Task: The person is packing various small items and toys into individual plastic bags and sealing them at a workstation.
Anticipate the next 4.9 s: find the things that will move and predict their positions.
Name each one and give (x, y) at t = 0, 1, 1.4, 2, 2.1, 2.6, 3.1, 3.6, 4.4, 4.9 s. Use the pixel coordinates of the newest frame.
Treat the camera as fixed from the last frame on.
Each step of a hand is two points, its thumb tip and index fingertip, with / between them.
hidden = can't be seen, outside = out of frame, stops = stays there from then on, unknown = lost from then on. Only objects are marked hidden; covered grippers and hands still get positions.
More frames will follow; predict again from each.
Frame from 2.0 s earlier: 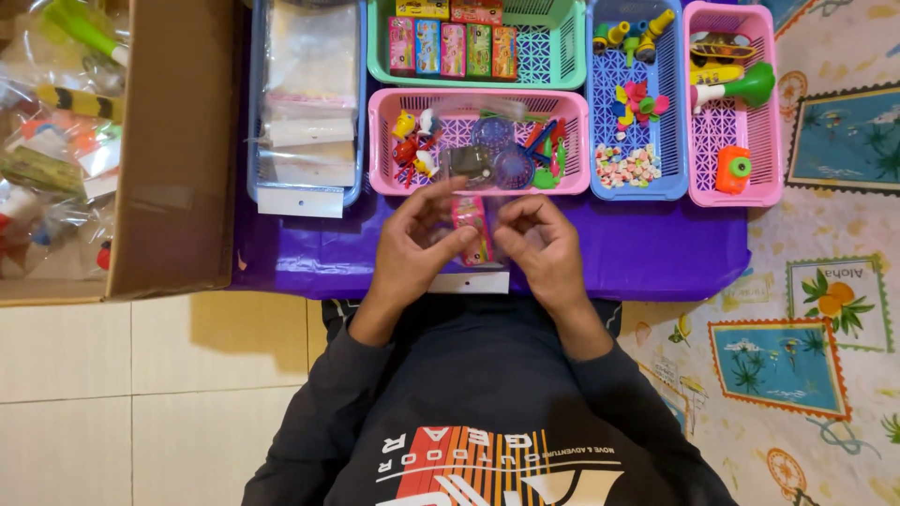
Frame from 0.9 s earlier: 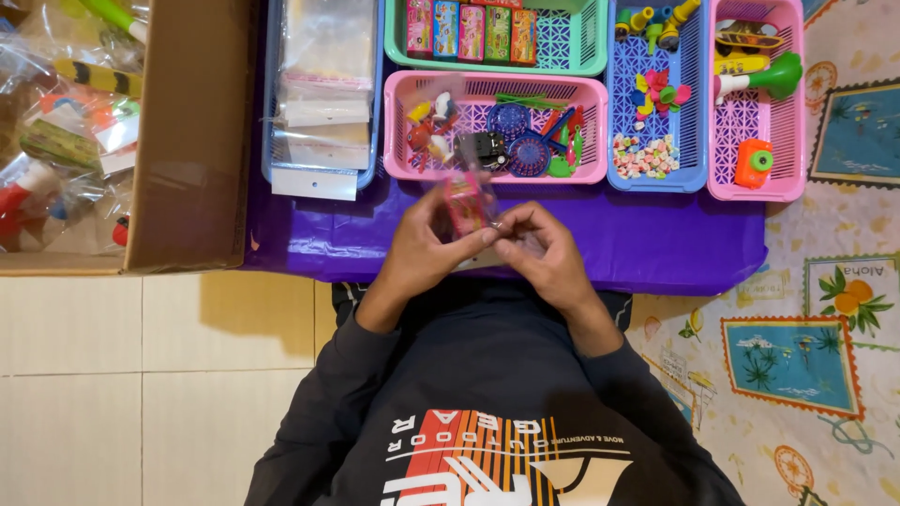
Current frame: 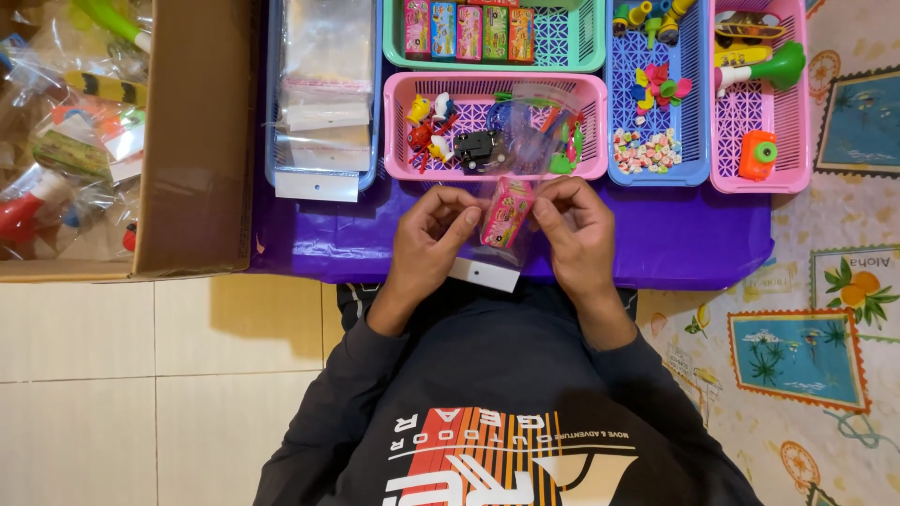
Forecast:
clear plastic bag with small pink box: (509, 208) (505, 225) (497, 233) (492, 237) (490, 241) (494, 242) (513, 249) (557, 262) stops
left hand: (475, 210)/(475, 196) (477, 207)/(473, 208) (513, 234)/(503, 192) (496, 215)/(498, 202) (488, 206)/(495, 197) (481, 201)/(483, 202) (507, 216)/(507, 207) (557, 229)/(553, 197) (549, 235)/(557, 230) (541, 235)/(566, 235)
right hand: (539, 198)/(541, 202) (548, 212)/(547, 207) (536, 210)/(540, 218) (538, 214)/(541, 222) (539, 214)/(542, 220) (540, 210)/(546, 215) (551, 221)/(552, 225) (598, 242)/(605, 234) (590, 247)/(601, 237) (597, 252)/(591, 243)

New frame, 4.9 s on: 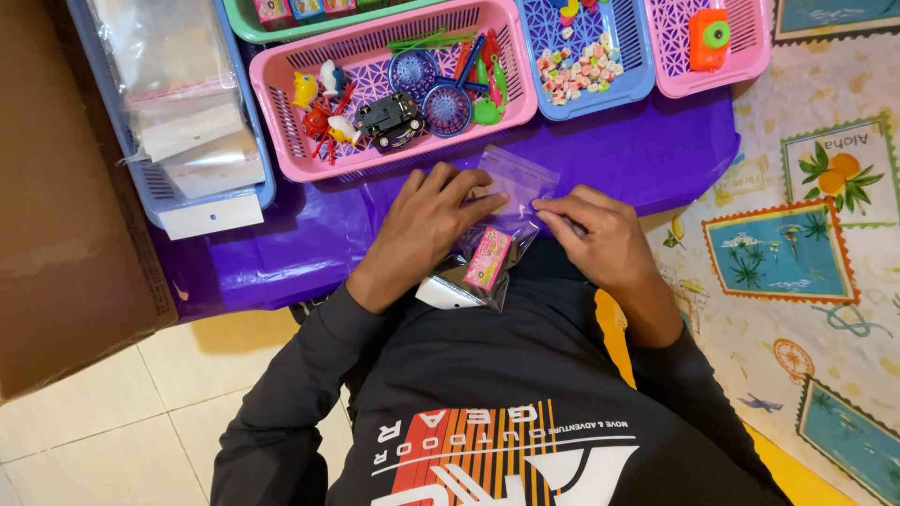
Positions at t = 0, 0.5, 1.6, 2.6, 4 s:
clear plastic bag with small pink box: (494, 239) (486, 241) (473, 261) (468, 259) (464, 264)
left hand: (473, 212)/(502, 204) (452, 216)/(482, 203) (446, 293)/(472, 266) (408, 251)/(445, 225) (413, 247)/(441, 227)
right hand: (541, 212)/(533, 204) (509, 212)/(504, 209) (487, 228)/(484, 229) (519, 199)/(496, 201) (425, 193)/(428, 191)

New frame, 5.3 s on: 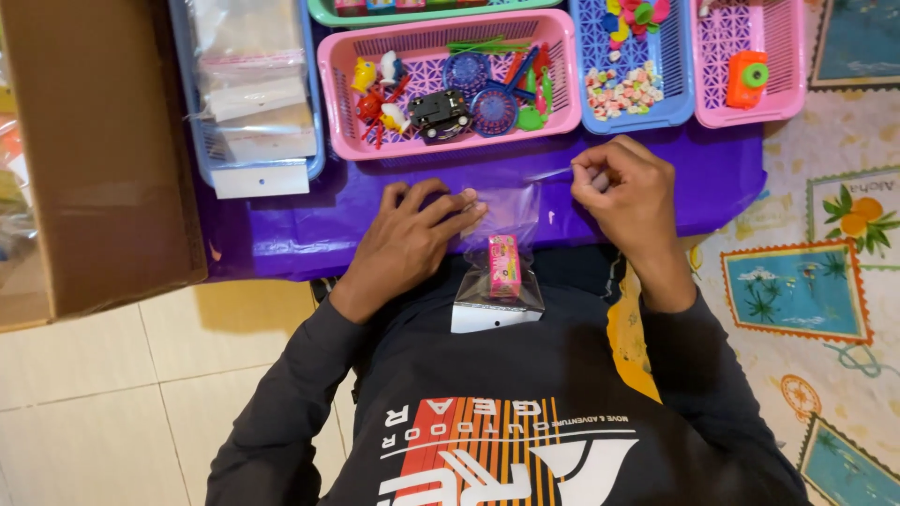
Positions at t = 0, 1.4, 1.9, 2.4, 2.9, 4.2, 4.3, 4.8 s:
thin clear adhesive backing strip: (553, 174) hidden outside outside hidden hidden hidden hidden
left hand: (448, 234)/(481, 217) (454, 232)/(489, 206) (458, 231)/(491, 206) (455, 233)/(489, 206) (454, 231)/(489, 206) (465, 209)/(462, 163) (465, 211)/(460, 164) (468, 203)/(449, 170)
right hand: (579, 167)/(579, 164) outside outside outside outside (509, 199)/(513, 176) (508, 200)/(514, 178) (515, 199)/(513, 163)

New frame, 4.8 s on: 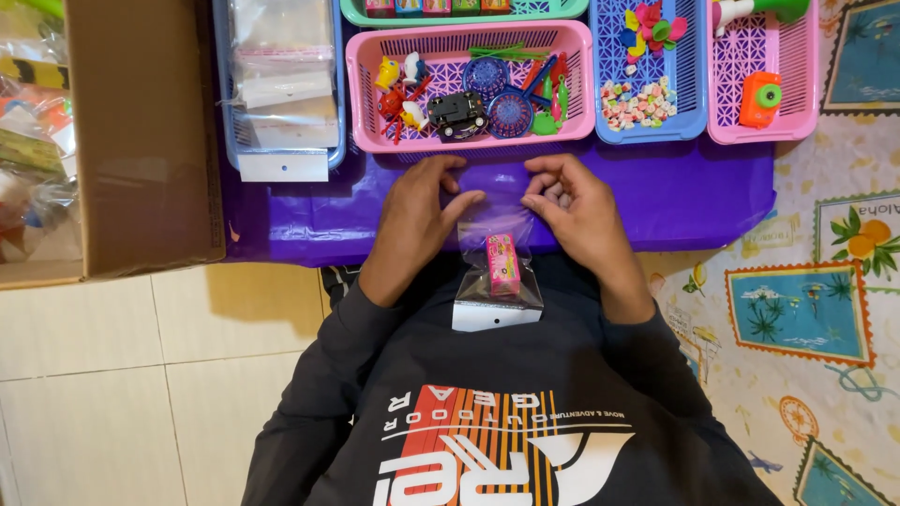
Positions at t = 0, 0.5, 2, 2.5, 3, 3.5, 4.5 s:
left hand: (482, 200)/(466, 168) (474, 190)/(469, 182) (460, 193)/(457, 199) (462, 196)/(458, 199) (463, 195)/(457, 199) (461, 199)/(456, 202) (457, 218)/(479, 190)
right hand: (528, 200)/(529, 165) (527, 188)/(525, 173) (530, 193)/(516, 192) (527, 195)/(516, 195) (524, 196)/(521, 198) (525, 195)/(522, 197) (550, 196)/(518, 189)

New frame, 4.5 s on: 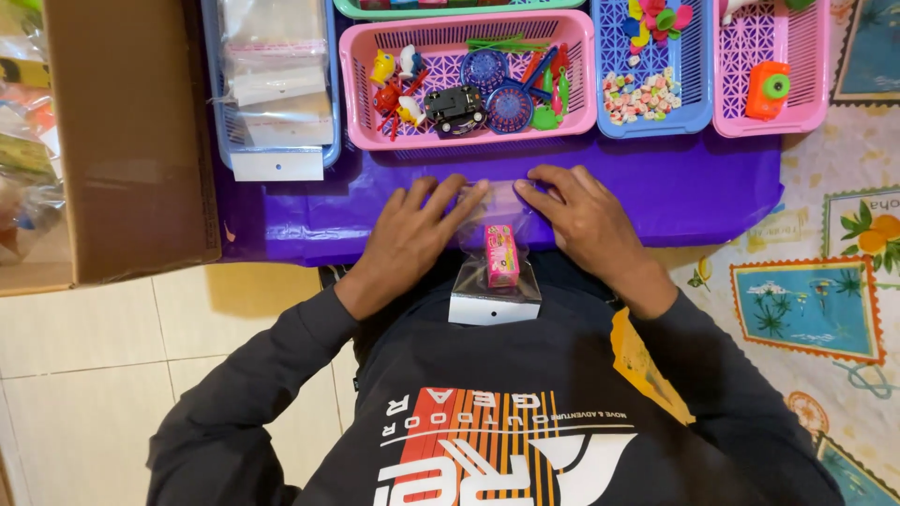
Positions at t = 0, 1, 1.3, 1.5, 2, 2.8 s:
left hand: (457, 217)/(479, 189) (439, 223)/(472, 200) stops
right hand: (552, 194)/(520, 187) (534, 204)/(491, 196) (567, 201)/(522, 200) (536, 201)/(491, 204) (571, 202)/(532, 201) (561, 195)/(527, 192)

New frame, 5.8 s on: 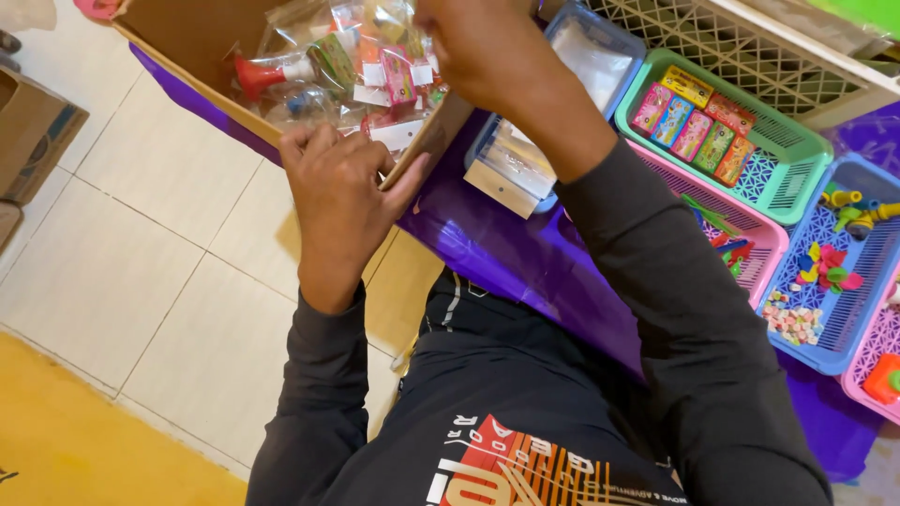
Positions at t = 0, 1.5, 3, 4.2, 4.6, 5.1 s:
bagged orange toy camera: hidden (390, 98) (352, 13) (363, 34) (402, 61) (402, 61)
left hand: (427, 153)/(383, 177) (420, 156)/(378, 179) (420, 153)/(378, 178) (420, 159)/(392, 160) (420, 156)/(385, 180) (418, 150)/(394, 148)
right hand: (444, 25)/(422, 30) (361, 73)/(323, 97) (396, 94)/(391, 106) (397, 91)/(394, 96) (458, 58)/(441, 41) (512, 257)/(521, 261)

